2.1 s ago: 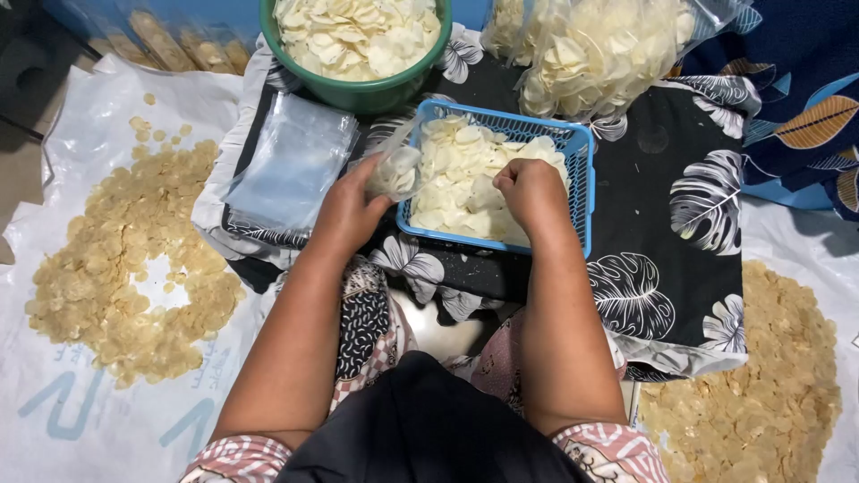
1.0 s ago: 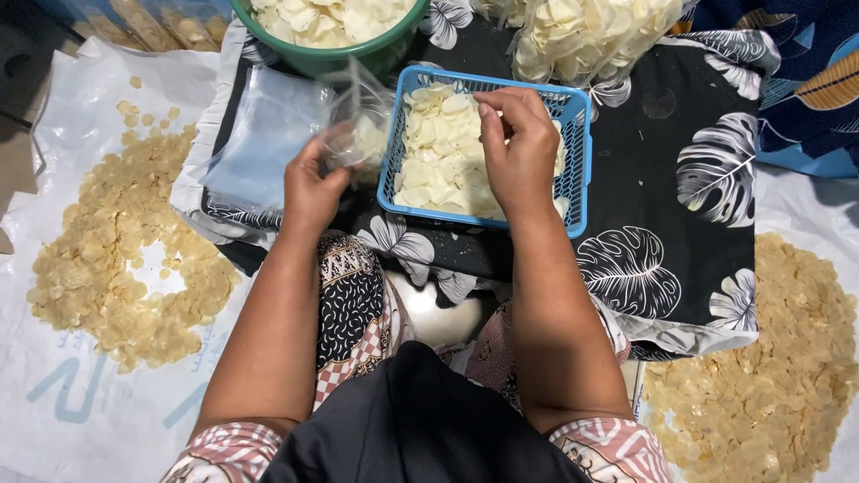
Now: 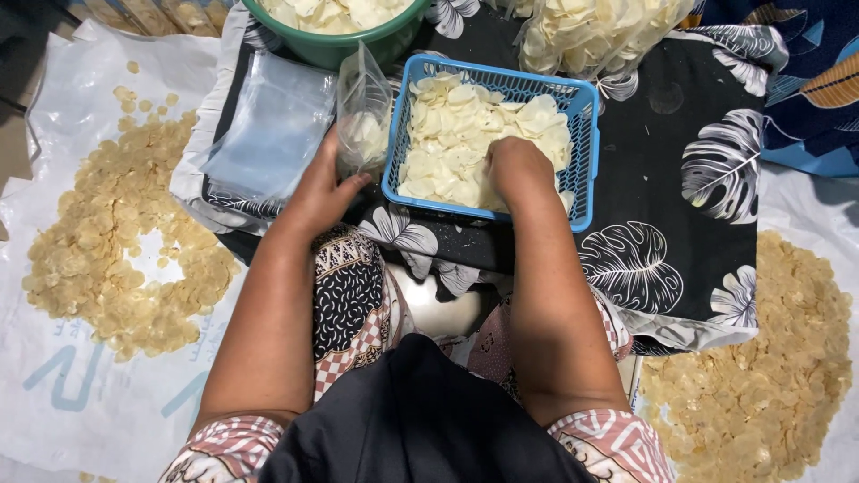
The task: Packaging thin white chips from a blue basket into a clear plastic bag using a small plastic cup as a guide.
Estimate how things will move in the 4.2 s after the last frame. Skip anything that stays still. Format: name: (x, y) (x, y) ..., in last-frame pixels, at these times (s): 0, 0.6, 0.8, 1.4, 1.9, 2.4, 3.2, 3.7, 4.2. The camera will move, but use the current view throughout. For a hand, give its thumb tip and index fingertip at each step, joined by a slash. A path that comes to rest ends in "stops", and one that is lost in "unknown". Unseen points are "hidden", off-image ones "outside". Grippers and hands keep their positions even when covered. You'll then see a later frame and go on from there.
clear plastic bag with cup guide and chips: (362, 121) (373, 124) (372, 121) (371, 119) (368, 116) (365, 113) (373, 102) (385, 109) (383, 107)
left hand: (369, 176)/(347, 122) (367, 185)/(353, 132) (363, 178)/(350, 134) (371, 173)/(354, 132) (364, 175)/(354, 130) (357, 170)/(345, 130) (388, 156)/(362, 131) (396, 179)/(361, 92) (392, 170)/(360, 106)
right hand: (495, 163)/(490, 172) (413, 120)/(407, 100) (446, 116)/(441, 109) (434, 167)/(429, 166) (445, 96)/(454, 69) (472, 125)/(470, 114) (469, 149)/(470, 153) (422, 73)/(425, 84) (386, 71)/(391, 75)

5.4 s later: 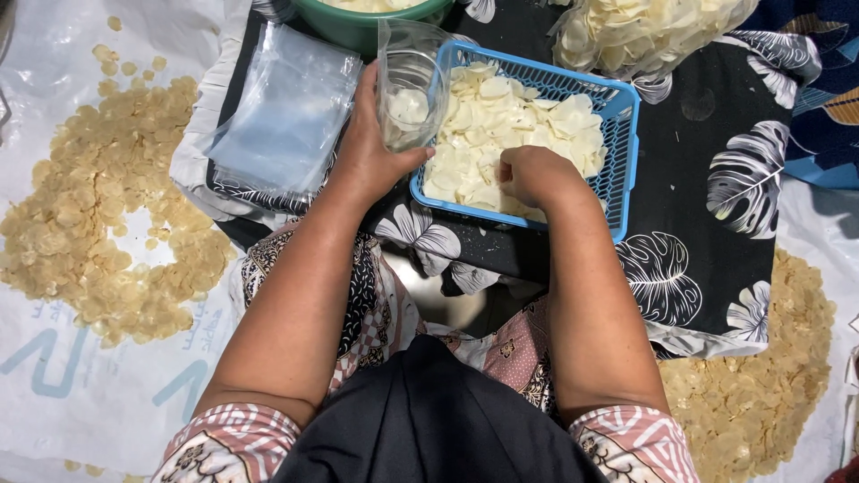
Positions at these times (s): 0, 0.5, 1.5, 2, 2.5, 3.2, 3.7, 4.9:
thin white chip: hidden (494, 60) (418, 101) (415, 101) hidden hidden hidden hidden
left hand: (427, 156)/(373, 61) (423, 152)/(387, 75) (423, 155)/(388, 76) (425, 158)/(386, 75) (426, 158)/(385, 75) (441, 155)/(361, 49) (454, 150)/(358, 43) (441, 144)/(376, 51)
right hand: (517, 194)/(508, 186) (513, 77)/(523, 69) (473, 158)/(473, 158) (495, 77)/(511, 78) (511, 84)/(505, 79) (483, 171)/(479, 173) (497, 144)/(497, 141) (502, 78)/(494, 75)

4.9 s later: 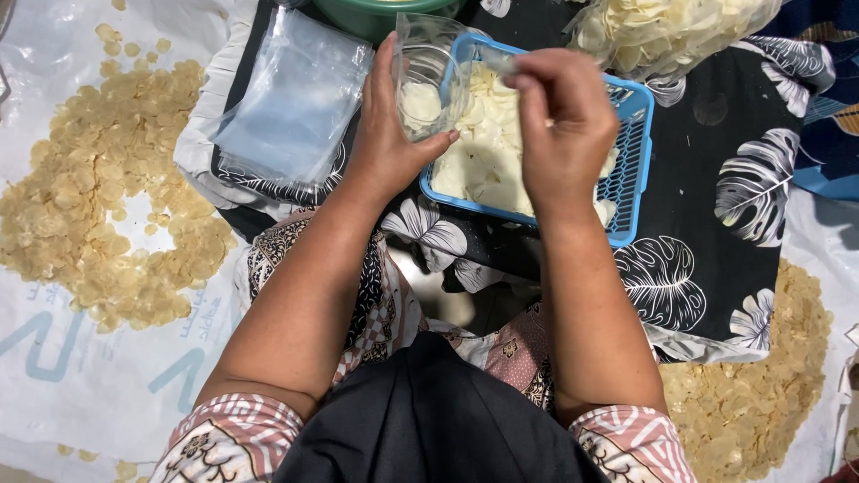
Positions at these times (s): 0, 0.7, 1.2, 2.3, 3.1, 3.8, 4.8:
right hand: (524, 72)/(517, 68) (488, 146)/(509, 121) (522, 89)/(537, 65) (501, 169)/(498, 151) (523, 146)/(524, 139) (529, 148)/(530, 145) (526, 80)/(522, 69)

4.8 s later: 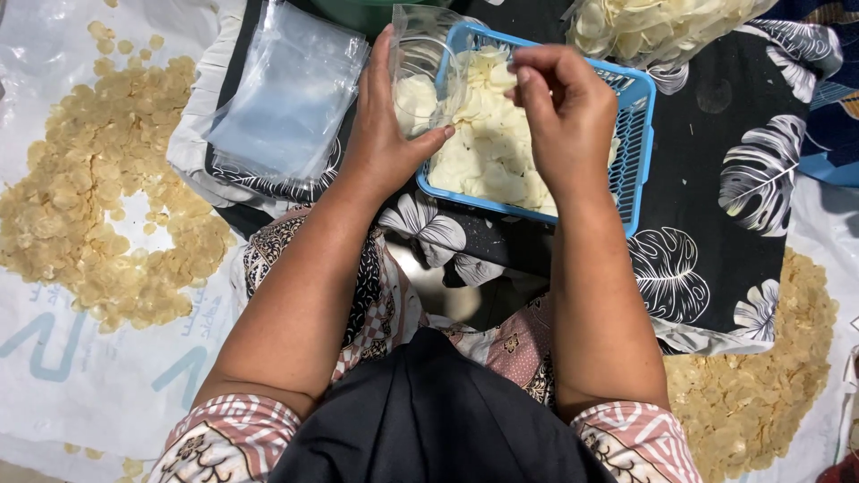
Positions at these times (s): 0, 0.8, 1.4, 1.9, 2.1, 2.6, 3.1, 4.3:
right hand: (521, 70)/(517, 58) (478, 140)/(481, 140) (486, 73)/(495, 60) (495, 139)/(492, 124) (481, 179)/(483, 142) (488, 141)/(488, 137) (523, 63)/(532, 59) (496, 151)/(488, 141)

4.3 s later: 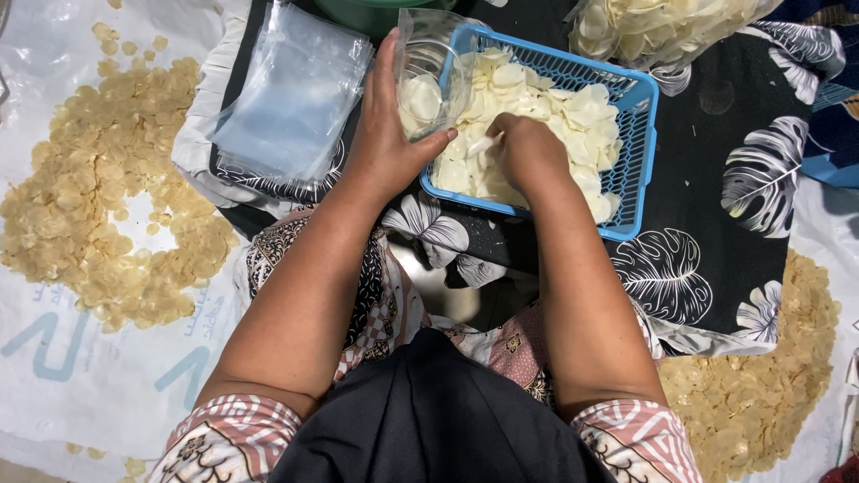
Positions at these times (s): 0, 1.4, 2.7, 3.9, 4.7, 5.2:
clear plastic bag with cup guide and chips: (434, 78) (434, 77) (435, 77) (436, 78) (437, 78) (416, 62)
left hand: (447, 135)/(389, 35) (447, 134)/(390, 36) (447, 136)/(393, 38) (446, 138)/(394, 39) (449, 138)/(397, 38) (439, 116)/(373, 36)
right hand: (500, 149)/(492, 140) (586, 130)/(605, 106) (538, 118)/(539, 113) (553, 77)/(548, 68) (540, 54)/(533, 32) (591, 63)/(580, 48)

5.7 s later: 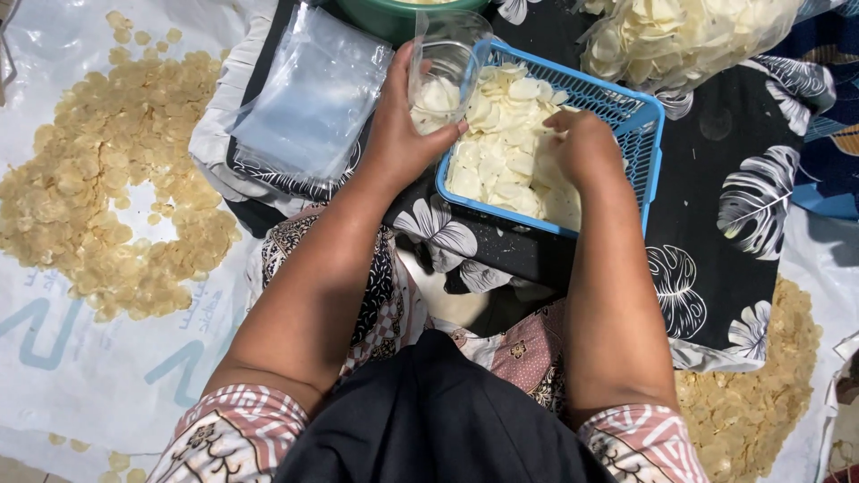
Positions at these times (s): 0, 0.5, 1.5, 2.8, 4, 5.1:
clear plastic bag with cup guide and chips: (444, 72) (449, 74) (463, 81) stops
left hand: (458, 130)/(413, 43) (455, 140)/(412, 36) (457, 145)/(429, 43) stops
right hand: (557, 147)/(548, 128) (558, 127)/(555, 124) (561, 138)/(556, 132) (561, 105)/(560, 113) (581, 89)/(580, 90) (552, 149)/(548, 145)

